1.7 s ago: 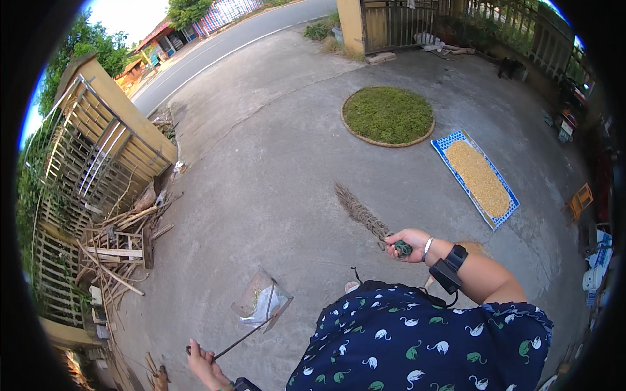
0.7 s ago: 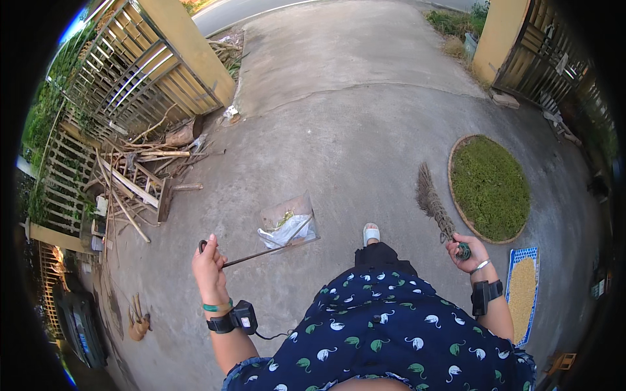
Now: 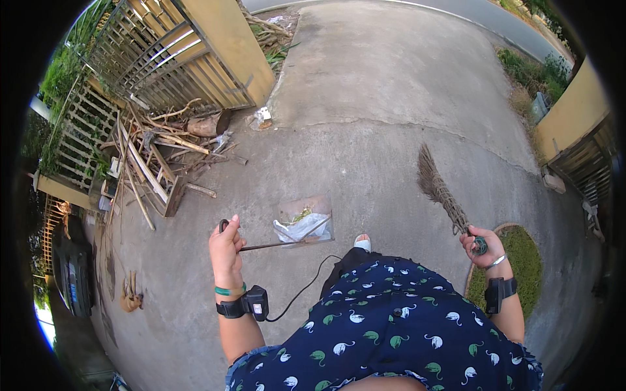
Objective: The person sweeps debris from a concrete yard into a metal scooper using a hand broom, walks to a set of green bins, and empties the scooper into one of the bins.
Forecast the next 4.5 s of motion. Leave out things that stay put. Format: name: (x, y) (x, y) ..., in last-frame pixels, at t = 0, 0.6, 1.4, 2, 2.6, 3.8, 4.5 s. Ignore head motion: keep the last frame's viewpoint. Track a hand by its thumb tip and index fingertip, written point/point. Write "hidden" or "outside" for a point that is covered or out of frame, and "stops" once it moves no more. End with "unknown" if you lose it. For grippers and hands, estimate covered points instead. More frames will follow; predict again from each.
straw hand broom: (447, 200) (439, 115) (415, 48) (399, 26) (387, 9) outside outside
long-handled metal scooper: (304, 221) (323, 104) (338, 50) (343, 20) (339, 4) outside outside
crumpled white plastic bag: (304, 229) (323, 108) (339, 52) (344, 21) (340, 5) outside outside
left hand: (238, 216)/(234, 229) (267, 100)/(265, 108) (306, 41)/(305, 44) (318, 15)/(319, 16) (322, 1)/(321, 1) outside outside
right hand: (471, 230)/(470, 232) (455, 128)/(455, 131) (427, 54)/(427, 57) (407, 28)/(408, 30) (394, 10)/(395, 11) outside outside

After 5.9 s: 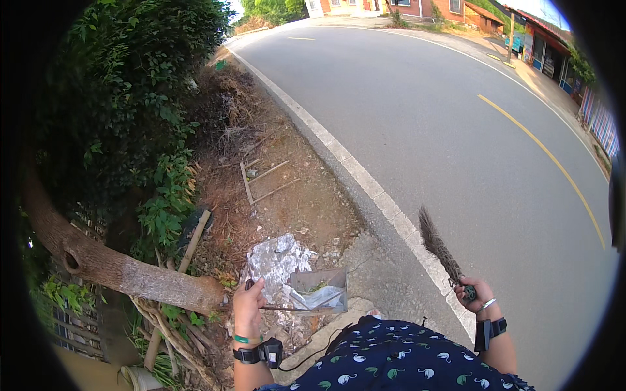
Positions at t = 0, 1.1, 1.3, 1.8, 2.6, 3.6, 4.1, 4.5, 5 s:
straw hand broom: (443, 256) (387, 105) (385, 99) (365, 78) (331, 62) (305, 53) (301, 52) (289, 50) (287, 50)
long-handled metal scooper: (318, 291) (320, 123) (317, 106) (309, 78) (291, 63) (277, 53) (273, 50) (268, 49) (262, 48)
crumpled white plastic bag: (318, 298) (321, 125) (318, 107) (310, 79) (291, 64) (278, 54) (273, 51) (269, 50) (262, 48)
left hand: (260, 280)/(258, 285) (288, 119)/(287, 121) (290, 103)/(289, 105) (285, 77)/(286, 78) (276, 62)/(275, 63) (267, 53)/(266, 54) (262, 51)/(262, 51) (259, 49)/(259, 50) (255, 48)/(255, 49)
right hand: (462, 282)/(461, 283) (402, 109)/(402, 111) (395, 100)/(396, 103) (372, 79)/(374, 80) (337, 62)/(338, 62) (310, 52)/(310, 53) (304, 51)/(305, 52) (293, 49)/(293, 49) (289, 49)/(290, 50)

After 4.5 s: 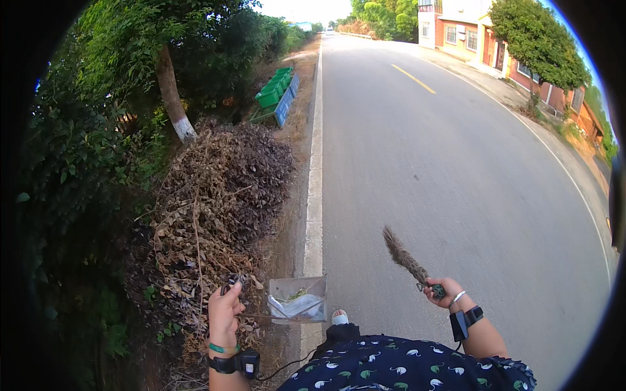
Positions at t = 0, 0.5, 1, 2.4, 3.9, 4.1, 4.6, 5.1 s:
straw hand broom: (410, 264) (402, 204) (369, 140) (331, 86) (320, 71) (319, 71) (314, 65) (313, 68)
long-handled metal scooper: (297, 299) (298, 181) (303, 127) (297, 81) (292, 60) (292, 59) (287, 60) (280, 59)
crumpled white plastic bag: (297, 307) (300, 241) (300, 197) (293, 132) (289, 96) (288, 93) (281, 88) (270, 81)
left hand: (238, 284)/(234, 295) (264, 169)/(259, 176) (277, 121)/(274, 125) (282, 77)/(281, 78) (283, 58)/(283, 59) (281, 55)/(281, 57) (274, 51)/(273, 51) (275, 52)/(275, 52)
right hand: (430, 280)/(429, 282) (412, 209)/(413, 212) (379, 145)/(380, 147) (338, 85)/(338, 87) (323, 70)/(323, 71) (322, 69)/(323, 70) (318, 65)/(318, 65) (315, 67)/(316, 68)

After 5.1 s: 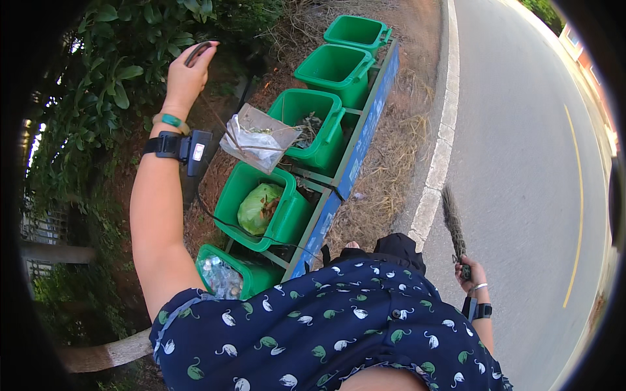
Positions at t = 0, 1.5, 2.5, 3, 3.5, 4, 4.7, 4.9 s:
straw hand broom: (456, 232) (365, 80) (373, 97) (348, 114) (316, 323) outside outside outside
long-handled metal scooper: (259, 139) (337, 56) (333, 87) (371, 243) outside outside outside outside
crumpled white plastic bag: (254, 146) (294, 130) (303, 110) (303, 110) (303, 110) hidden hidden hidden
left hand: (215, 50)/(220, 44) (338, 54)/(338, 51) (246, 60)/(237, 63) (315, 352)/(300, 346) outside outside outside outside
right hand: (463, 257)/(462, 259) (415, 111)/(400, 94) (422, 118)/(409, 105) (418, 134)/(408, 130) (356, 286)/(358, 284) (284, 384)/(285, 382) outside outside

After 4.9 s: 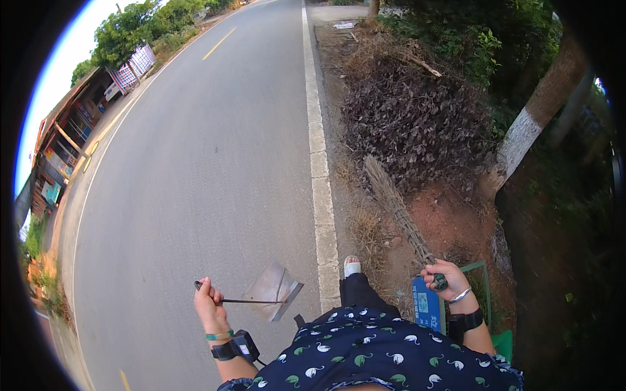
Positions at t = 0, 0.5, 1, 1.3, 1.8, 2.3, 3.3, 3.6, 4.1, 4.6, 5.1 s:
straw hand broom: (402, 218) (349, 107) (326, 66) (327, 55) (310, 39) (313, 29) (300, 15) (308, 13) (296, 8) (308, 5) (304, 2)
long-handled metal scooper: (273, 292) (267, 164) (264, 113) (266, 84) (269, 62) (266, 54) (267, 35) (270, 33) (273, 26) (276, 21) (280, 16)
left hand: (205, 278)/(205, 281) (208, 165)/(207, 168) (239, 98)/(237, 100) (242, 78)/(240, 80) (244, 59)/(243, 60) (248, 49)/(247, 50) (253, 32)/(253, 33) (254, 30)/(254, 30) (259, 22)/(259, 23) (264, 18)/(264, 18) (267, 13)/(267, 13)
right hand: (431, 263)/(430, 262) (374, 126)/(373, 129) (347, 73)/(347, 75) (341, 61)/(340, 63) (321, 41)/(321, 43) (318, 33)/(318, 34) (303, 16)/(303, 17) (308, 15)/(308, 16) (299, 8)/(299, 9) (308, 6)/(308, 7) (303, 3)/(304, 4)

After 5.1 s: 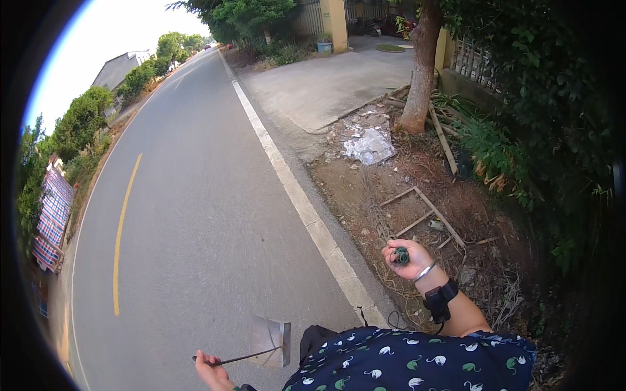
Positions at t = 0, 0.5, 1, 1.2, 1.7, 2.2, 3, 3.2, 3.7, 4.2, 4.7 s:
straw hand broom: (382, 225) (328, 153) (325, 110) (299, 97) (298, 82) (303, 74) (306, 64) (316, 64) (324, 54) (342, 51) (356, 49)
long-handled metal scooper: (270, 342) (244, 250) (238, 169) (241, 151) (243, 123) (247, 101) (264, 81) (271, 74) (289, 63) (308, 60) (323, 52)
left hand: (196, 351)/(200, 358) (190, 235)/(191, 240) (196, 165)/(196, 167) (198, 147)/(199, 149) (214, 115)/(214, 115) (223, 95)/(223, 95) (248, 74)/(249, 75) (259, 69)/(259, 70) (276, 57)/(276, 57) (300, 54)/(299, 53) (314, 47)/(314, 47)
right hand: (389, 243)/(390, 245) (340, 162)/(341, 166) (324, 118)/(326, 120) (302, 101)/(303, 103) (301, 84)/(302, 85) (304, 74)/(305, 76) (306, 65)/(307, 66) (316, 65)/(316, 66) (325, 54)/(325, 56) (343, 51)/(342, 52) (356, 49)/(356, 49)

